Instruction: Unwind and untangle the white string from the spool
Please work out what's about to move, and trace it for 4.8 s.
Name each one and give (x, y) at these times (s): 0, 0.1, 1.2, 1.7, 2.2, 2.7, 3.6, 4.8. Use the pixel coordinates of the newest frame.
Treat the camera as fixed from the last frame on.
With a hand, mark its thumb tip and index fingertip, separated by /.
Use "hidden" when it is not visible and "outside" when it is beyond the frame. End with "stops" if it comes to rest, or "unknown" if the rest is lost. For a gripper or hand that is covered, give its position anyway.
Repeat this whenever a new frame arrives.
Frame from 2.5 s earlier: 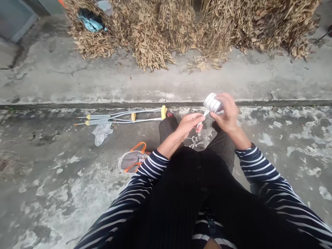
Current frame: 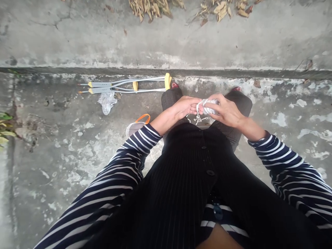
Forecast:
spool wound with white string: (210, 107) (208, 113) (208, 120) (207, 123) (211, 116) (210, 121) (214, 119) (204, 120)
left hand: (205, 100)/(202, 106) (203, 106)/(200, 112) (201, 106)/(202, 103) (200, 113)/(199, 115) (205, 111)/(208, 106) (204, 106)/(200, 110) (206, 118)/(205, 119) (197, 111)/(195, 112)
right hand: (209, 114)/(202, 107) (208, 119)/(199, 113) (208, 126)/(203, 117) (209, 128)/(204, 117) (217, 123)/(212, 109) (215, 128)/(209, 115) (220, 127)/(216, 113) (206, 128)/(201, 116)

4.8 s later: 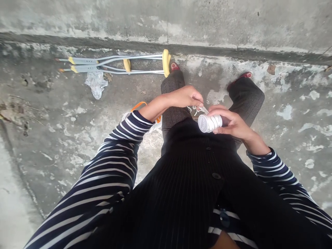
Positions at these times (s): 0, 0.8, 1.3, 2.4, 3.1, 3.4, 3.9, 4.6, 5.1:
spool wound with white string: (211, 123) (212, 123) (224, 108) (220, 109) (220, 107) (223, 106) (236, 93) (220, 100) (214, 103)
loose white string: (199, 109) (198, 105) (202, 109) (197, 104) (191, 104) (191, 104) (214, 99) (206, 107) (205, 112)
left hand: (202, 108)/(200, 108) (208, 123)/(202, 122) (214, 106)/(214, 104) (210, 115)/(213, 115) (218, 101)/(218, 102) (217, 102)/(217, 103) (212, 100)/(215, 105) (207, 110)/(209, 113) (206, 110)/(209, 114)
right hand: (212, 133)/(208, 118) (211, 134)/(208, 117) (220, 120)/(225, 101) (220, 115)/(221, 102) (220, 113)/(223, 99) (225, 111)/(226, 98) (236, 100)/(238, 83) (214, 106)/(218, 93) (209, 108)/(207, 99)

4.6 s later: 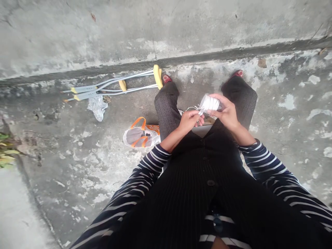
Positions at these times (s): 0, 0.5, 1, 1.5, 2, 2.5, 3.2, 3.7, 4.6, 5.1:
spool wound with white string: (211, 104) (206, 108) (208, 109) (209, 106) (210, 105) (223, 99) (215, 104) (214, 101) (212, 103) (210, 103)
loose white string: (200, 113) (199, 119) (200, 121) (205, 123) (202, 117) (192, 92) (193, 106) (195, 107) (203, 113) (201, 117)
left hand: (201, 116)/(203, 119) (200, 116)/(203, 120) (202, 117)/(205, 121) (207, 115)/(209, 121) (207, 121)/(205, 121) (182, 93)/(186, 90) (209, 111)/(209, 116) (207, 111)/(208, 108) (204, 114)/(207, 116) (203, 115)/(204, 118)
right hand: (205, 112)/(208, 98) (202, 115)/(199, 105) (203, 117)/(200, 106) (207, 114)/(201, 105) (207, 113)/(204, 102) (216, 105)/(219, 92) (210, 109)/(211, 97) (209, 107)/(211, 94) (208, 108)/(209, 96) (204, 110)/(205, 98)

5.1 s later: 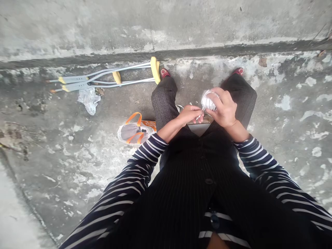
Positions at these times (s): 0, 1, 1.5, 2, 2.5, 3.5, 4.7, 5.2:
spool wound with white string: (210, 101) (218, 96) (219, 94) (212, 103) (211, 110) (205, 122) stops
loose white string: (200, 115) (204, 106) (204, 108) (201, 111) (201, 110) (193, 111) (200, 115) (197, 110)
left hand: (202, 113)/(203, 117) (201, 110)/(204, 113) (201, 111)/(205, 114) (207, 106)/(207, 112) (202, 102)/(207, 108) (198, 116)/(196, 118) (201, 114)/(200, 118) (200, 110)/(198, 115)
right hand: (203, 108)/(205, 95) (211, 101)/(214, 89) (212, 100)/(216, 88) (205, 110)/(208, 99) (207, 114)/(205, 104) (204, 127)/(196, 117) (205, 127)/(204, 117) (205, 128)/(204, 119)

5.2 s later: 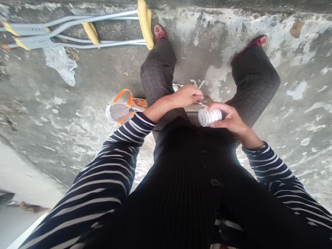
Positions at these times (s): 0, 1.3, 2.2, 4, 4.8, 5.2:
spool wound with white string: (211, 116) (223, 112) (218, 114) (226, 113) (225, 115) (221, 117)
loose white string: (200, 98) (212, 95) (212, 100) (210, 90) (214, 100) (214, 104)
left hand: (204, 98)/(200, 104) (216, 91)/(213, 91) (212, 98)/(214, 98) (207, 90)/(210, 90) (222, 96)/(205, 105) (217, 99)/(206, 104)
right hand: (208, 126)/(207, 112) (226, 121)/(225, 104) (215, 124)/(217, 109) (222, 125)/(224, 109) (222, 130)/(224, 113) (217, 130)/(219, 117)

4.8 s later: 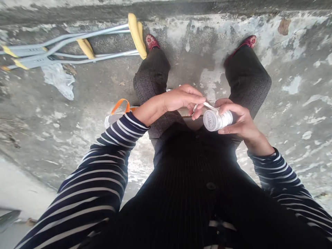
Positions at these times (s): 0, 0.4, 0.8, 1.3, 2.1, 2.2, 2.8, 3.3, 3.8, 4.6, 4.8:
spool wound with white string: (218, 120) (215, 121) (218, 115) (219, 122) (223, 122) (223, 122) (222, 123) (222, 122) (247, 99) (239, 100) (240, 99)
loose white string: (206, 105) (208, 109) (201, 105) (213, 103) (208, 110) (209, 104) (205, 105) (209, 108) (217, 95) (217, 100) (217, 95)
left hand: (214, 101)/(199, 111) (210, 104)/(200, 109) (213, 103)/(204, 107) (214, 95)/(207, 102) (205, 114)/(200, 115) (209, 107)/(201, 111) (212, 103)/(196, 107) (217, 106)/(209, 108) (217, 97)/(215, 100) (224, 102)/(217, 105) (222, 96)/(215, 103)
right hand: (217, 135)/(218, 118) (212, 135)/(213, 121) (220, 130)/(222, 110) (225, 139)/(226, 117) (225, 138)/(229, 117) (222, 139)/(226, 119) (219, 140)/(221, 120) (222, 138)/(223, 115) (255, 108)/(242, 90) (246, 109)/(238, 86) (248, 106)/(239, 84)

